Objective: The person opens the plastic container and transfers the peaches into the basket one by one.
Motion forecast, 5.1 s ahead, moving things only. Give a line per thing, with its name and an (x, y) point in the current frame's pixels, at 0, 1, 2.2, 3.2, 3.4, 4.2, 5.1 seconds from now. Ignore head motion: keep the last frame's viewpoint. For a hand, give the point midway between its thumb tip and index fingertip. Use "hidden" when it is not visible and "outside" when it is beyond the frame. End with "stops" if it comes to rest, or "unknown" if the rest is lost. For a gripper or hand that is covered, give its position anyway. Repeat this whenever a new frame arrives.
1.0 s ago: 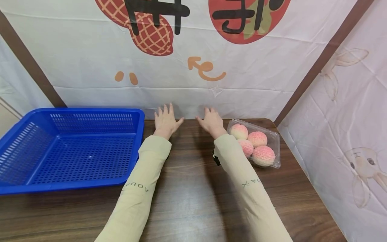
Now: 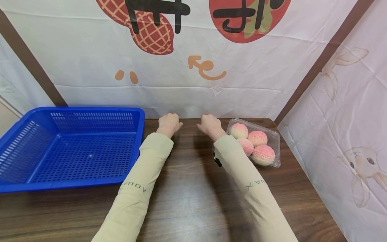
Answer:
left hand: (171, 122) (180, 128) (188, 131) (194, 130) (196, 130) (201, 130) (207, 132)
right hand: (192, 123) (195, 128) (200, 125) (210, 124) (211, 124) (219, 124) (231, 124)

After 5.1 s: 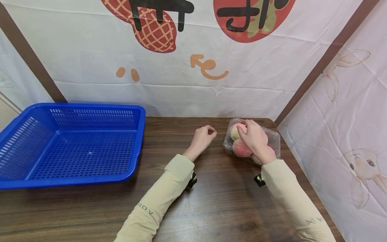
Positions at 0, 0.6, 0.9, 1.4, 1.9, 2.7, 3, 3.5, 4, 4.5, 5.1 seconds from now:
left hand: (208, 132) (211, 133) (212, 134) (214, 135) (215, 136) (217, 138) stops
right hand: (232, 124) (240, 126) (246, 127) (254, 130) (261, 133) (272, 140) (274, 144) (276, 147) (275, 148) (272, 151) (270, 152)

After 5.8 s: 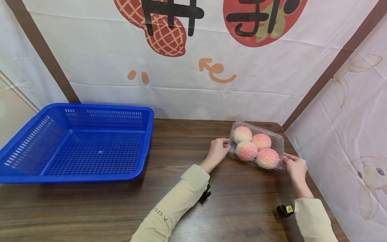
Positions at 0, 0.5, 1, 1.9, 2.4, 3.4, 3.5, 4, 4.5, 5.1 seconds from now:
clear plastic container of peaches: (256, 145) (253, 145) (250, 144) (248, 145) (245, 145) (241, 145) (241, 145) (238, 145) (235, 145) (231, 144)
left hand: (221, 143) (218, 143) (216, 144) (213, 146) (210, 147) (207, 148) (207, 148) (204, 149) (201, 149) (197, 150)
right hand: (277, 155) (272, 153) (269, 152) (267, 152) (265, 152) (261, 150) (260, 150) (257, 150) (254, 149) (251, 149)

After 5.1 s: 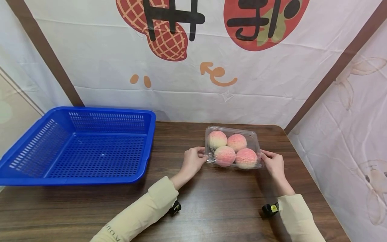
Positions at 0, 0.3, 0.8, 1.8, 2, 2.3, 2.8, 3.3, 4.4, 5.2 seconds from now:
clear plastic container of peaches: (233, 147) (231, 148) (228, 148) (221, 148) (220, 148) (218, 148) (214, 149) stops
left hand: (198, 153) (196, 153) (193, 155) (186, 156) (185, 157) (182, 157) (178, 158) stops
right hand: (252, 152) (251, 152) (248, 152) (242, 152) (240, 151) (238, 151) (234, 151) (232, 151) (233, 154) (234, 159)

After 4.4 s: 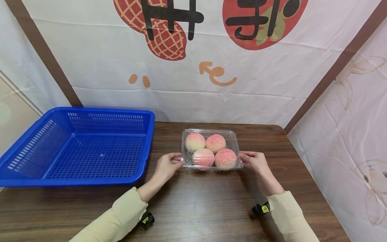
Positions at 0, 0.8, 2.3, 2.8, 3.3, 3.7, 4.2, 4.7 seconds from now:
right hand: (232, 154) (234, 159) (233, 164) stops

